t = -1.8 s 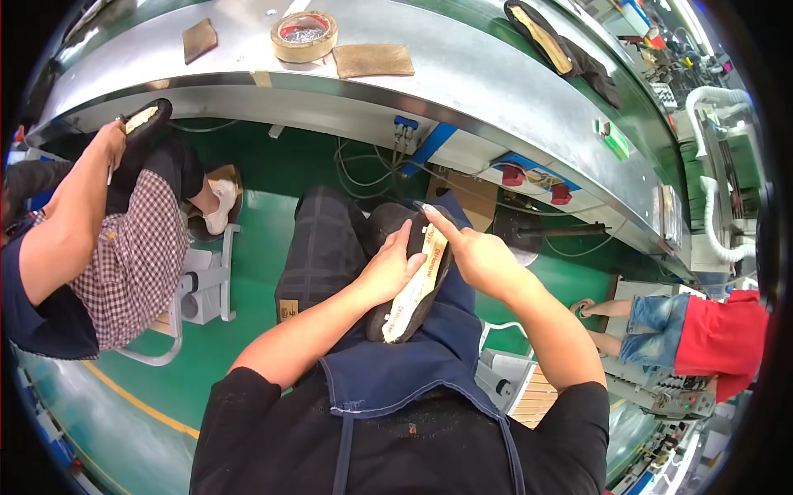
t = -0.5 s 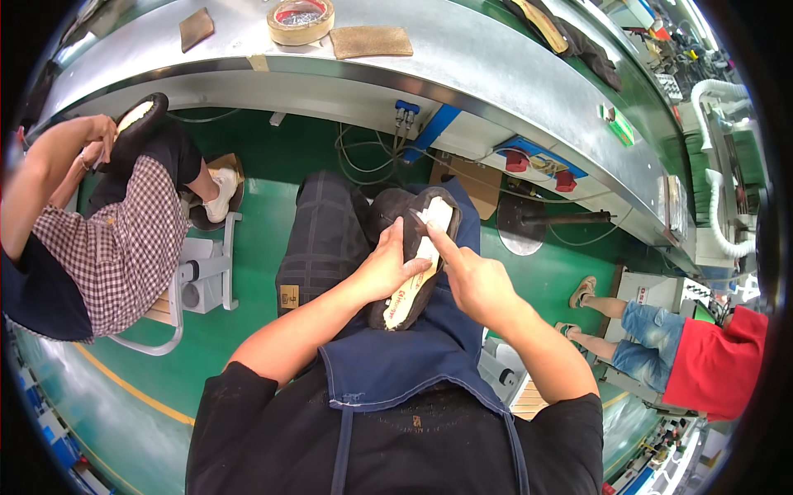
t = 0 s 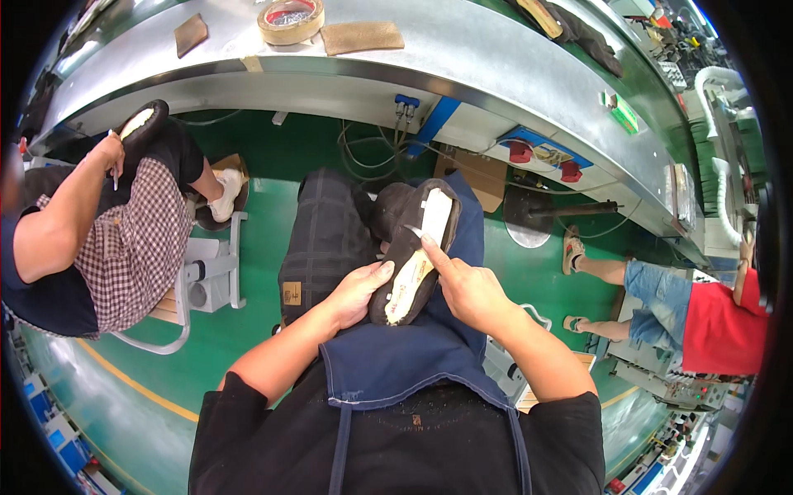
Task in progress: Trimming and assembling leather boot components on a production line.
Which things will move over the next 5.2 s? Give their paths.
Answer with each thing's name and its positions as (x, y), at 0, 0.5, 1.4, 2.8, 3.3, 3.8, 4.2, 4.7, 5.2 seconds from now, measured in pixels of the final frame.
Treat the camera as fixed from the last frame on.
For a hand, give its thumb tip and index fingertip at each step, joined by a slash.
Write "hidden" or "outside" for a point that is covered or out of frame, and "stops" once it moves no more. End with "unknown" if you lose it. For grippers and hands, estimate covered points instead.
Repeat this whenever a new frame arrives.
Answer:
dark suede boot: (415, 251) (414, 246) (414, 246) (476, 211) (473, 204) (468, 212) stops
metal lasting pliers with yellow handles: (419, 236) (440, 299) (431, 256) (513, 229) (504, 226) (501, 230) (506, 240) (497, 192) (476, 189)
left hand: (390, 262)/(407, 267) (384, 251)/(409, 263) (406, 270)/(409, 270) (483, 193)/(472, 187) (469, 218)/(470, 187) (456, 233)/(475, 183) (458, 233)/(478, 190) (456, 234)/(472, 199) (452, 234)/(461, 213)
right hand: (447, 284)/(429, 240) (456, 315)/(435, 293) (444, 289)/(437, 254) (503, 251)/(503, 238) (511, 249)/(490, 219) (497, 245)/(491, 242) (510, 255)/(503, 249) (503, 241)/(496, 184) (487, 239)/(481, 182)

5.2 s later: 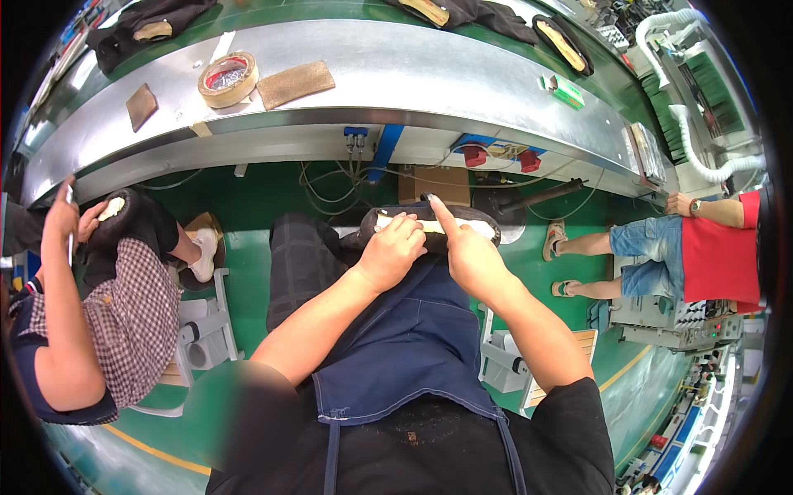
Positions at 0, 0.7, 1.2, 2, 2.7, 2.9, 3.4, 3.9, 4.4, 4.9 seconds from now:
dark suede boot: (430, 230) (422, 227) (423, 226) (427, 226) (430, 226) (422, 227) (429, 234) (438, 261) (398, 271) (399, 257)
metal lasting pliers with yellow handles: (434, 207) (419, 207) (400, 227) (431, 249) (379, 207) (432, 210) (475, 218) (480, 222) (431, 268) (451, 261)
left hand: (421, 254)/(424, 233) (401, 250)/(379, 192) (403, 254)/(386, 193) (397, 253)/(396, 207) (398, 248)/(363, 184) (398, 253)/(399, 196) (411, 243)/(421, 197) (400, 252)/(429, 223) (412, 264)/(413, 265) (427, 286)/(398, 230)
right hand: (455, 251)/(436, 200) (436, 232)/(435, 199) (429, 246)/(421, 220) (444, 264)/(427, 244) (413, 249)/(383, 203) (449, 240)/(432, 184) (487, 247)/(478, 194) (473, 245)/(480, 234) (417, 277)/(421, 276) (420, 309)/(434, 259)

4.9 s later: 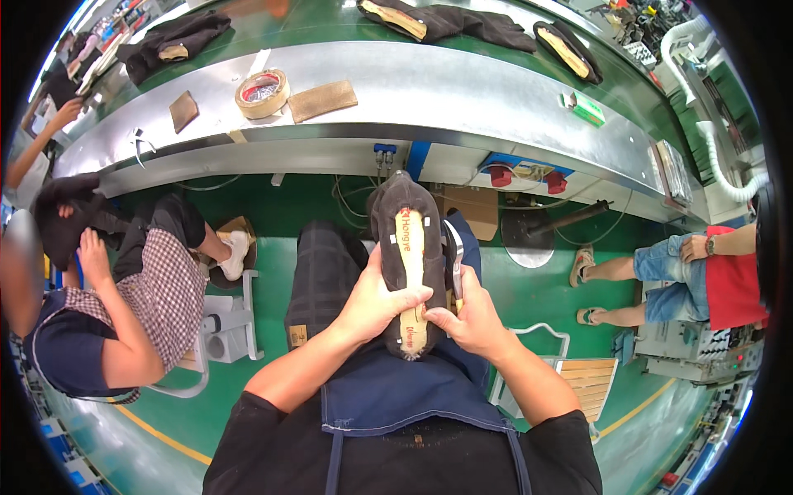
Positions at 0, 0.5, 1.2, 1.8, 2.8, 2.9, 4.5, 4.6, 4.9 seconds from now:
dark suede boot: (408, 262) (399, 262) (399, 272) (461, 270) (570, 89) (570, 91) (561, 92) stops
metal lasting pliers with yellow handles: (457, 270) (453, 272) (451, 270) (516, 304) (588, 94) (592, 96) (463, 83) stops
dark suede boot: (444, 24) (444, 24) (444, 24) (444, 24) (444, 24) (444, 24) outside outside outside
left hand: (429, 291)/(409, 238) (406, 329)/(380, 252) (401, 339)/(377, 264) (418, 320)/(443, 254) (368, 83)/(356, 64) (369, 83)/(356, 65) (385, 15)/(383, 11) (380, 12)/(378, 9) (373, 22)/(366, 18)
right hand: (422, 312)/(443, 268) (460, 296)/(454, 270) (453, 299)/(453, 271) (498, 282)/(484, 250) (556, 99)/(582, 102) (555, 100)/(582, 103) (465, 91)/(474, 78) stops

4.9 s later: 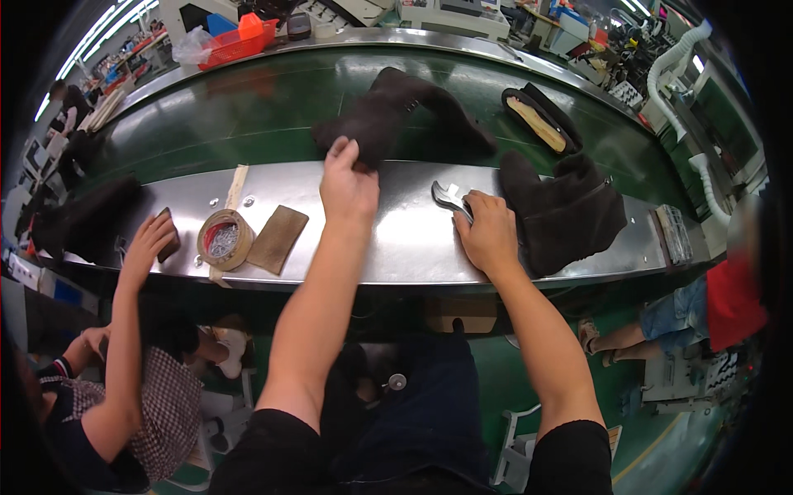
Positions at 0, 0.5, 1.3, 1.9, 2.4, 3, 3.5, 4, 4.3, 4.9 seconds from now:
metal lasting pliers with yellow handles: (455, 204) (454, 209) (461, 220) (468, 231) stops
dark suede boot: (390, 114) (394, 205) (442, 212) (403, 417) (397, 406) (475, 394) (553, 401) (523, 408) (472, 407) (414, 430)
left hand: (350, 141)/(342, 134) (322, 281)/(315, 276) (322, 426)/(274, 361) (400, 471)/(368, 421) (396, 462)/(369, 410) (380, 433)/(390, 393) (387, 370)/(398, 364) (390, 381)/(397, 376) (371, 376)/(364, 378) (386, 390)/(394, 374)
right hand: (460, 216)/(469, 198) (449, 220)/(461, 188) (403, 305)/(387, 256) (392, 474)/(397, 415) (385, 455)/(398, 403) (520, 423)/(511, 396) (666, 388)/(654, 376) (596, 444)/(589, 426) (532, 437)/(522, 421) (422, 429)/(425, 401)

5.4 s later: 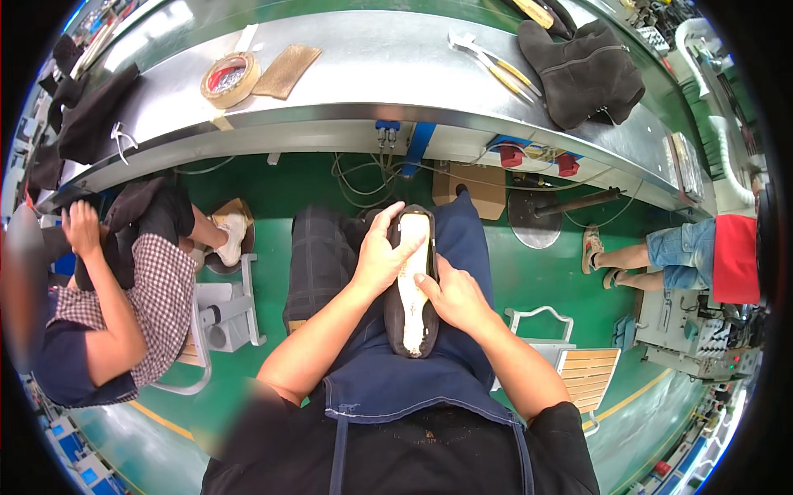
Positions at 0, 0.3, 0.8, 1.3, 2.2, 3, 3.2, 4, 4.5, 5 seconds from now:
metal lasting pliers with yellow handles: (493, 66) (493, 66) (493, 66) (493, 66) (483, 56) (453, 258) (454, 256) (452, 257) (429, 214) (414, 199)
left hand: (415, 233)/(402, 209) (401, 227)/(403, 208) (408, 227)/(414, 207) (412, 223)/(421, 210) (426, 237)/(431, 212) (419, 225)/(427, 206) (419, 225)/(428, 206) (418, 210)/(428, 206) (414, 213)/(422, 203) (415, 231)/(412, 199)
right hand: (422, 270)/(433, 254) (439, 216)/(433, 235) (396, 232)/(404, 233) (401, 221)/(404, 225) (478, 77)/(492, 55) (456, 275)/(443, 265) (450, 265)/(443, 261) (450, 265)/(441, 265) (453, 251)/(434, 204) (443, 241)/(423, 198)

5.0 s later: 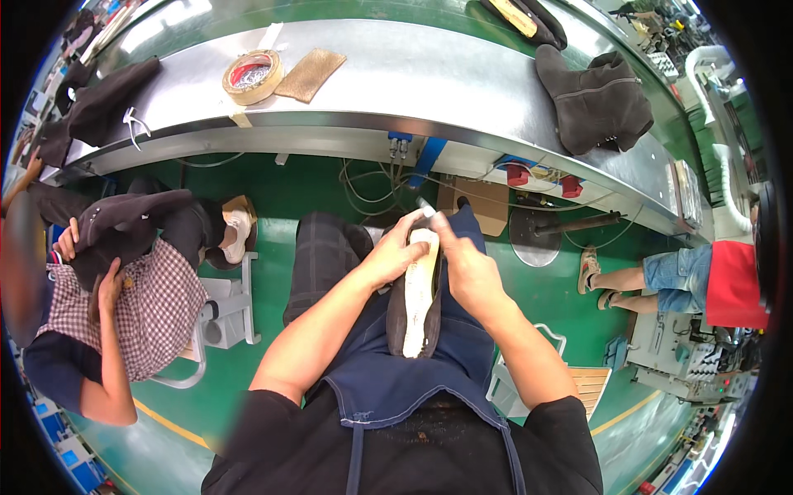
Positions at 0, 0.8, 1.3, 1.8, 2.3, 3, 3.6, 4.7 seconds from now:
metal lasting pliers with yellow handles: (431, 217) (458, 262) (446, 273) (427, 285) (458, 235) (434, 281) (442, 266) hidden
dark suede boot: (415, 291) (410, 285) (394, 280) (391, 279) (408, 267) (389, 268) (396, 269) (398, 264)
left hand: (426, 246)/(423, 214) (413, 295)/(387, 262) (379, 267)/(374, 247) (397, 285)/(398, 267) (408, 297)/(406, 250) (359, 238)/(399, 247) (374, 252)/(407, 263) (377, 251)/(400, 249)
right hand: (453, 258)/(439, 216) (434, 280)/(446, 261) (429, 280)/(440, 259) (408, 263)/(424, 250) (424, 270)/(443, 216) (421, 333)/(428, 272) (460, 312)/(414, 279) (271, 67)/(269, 64)

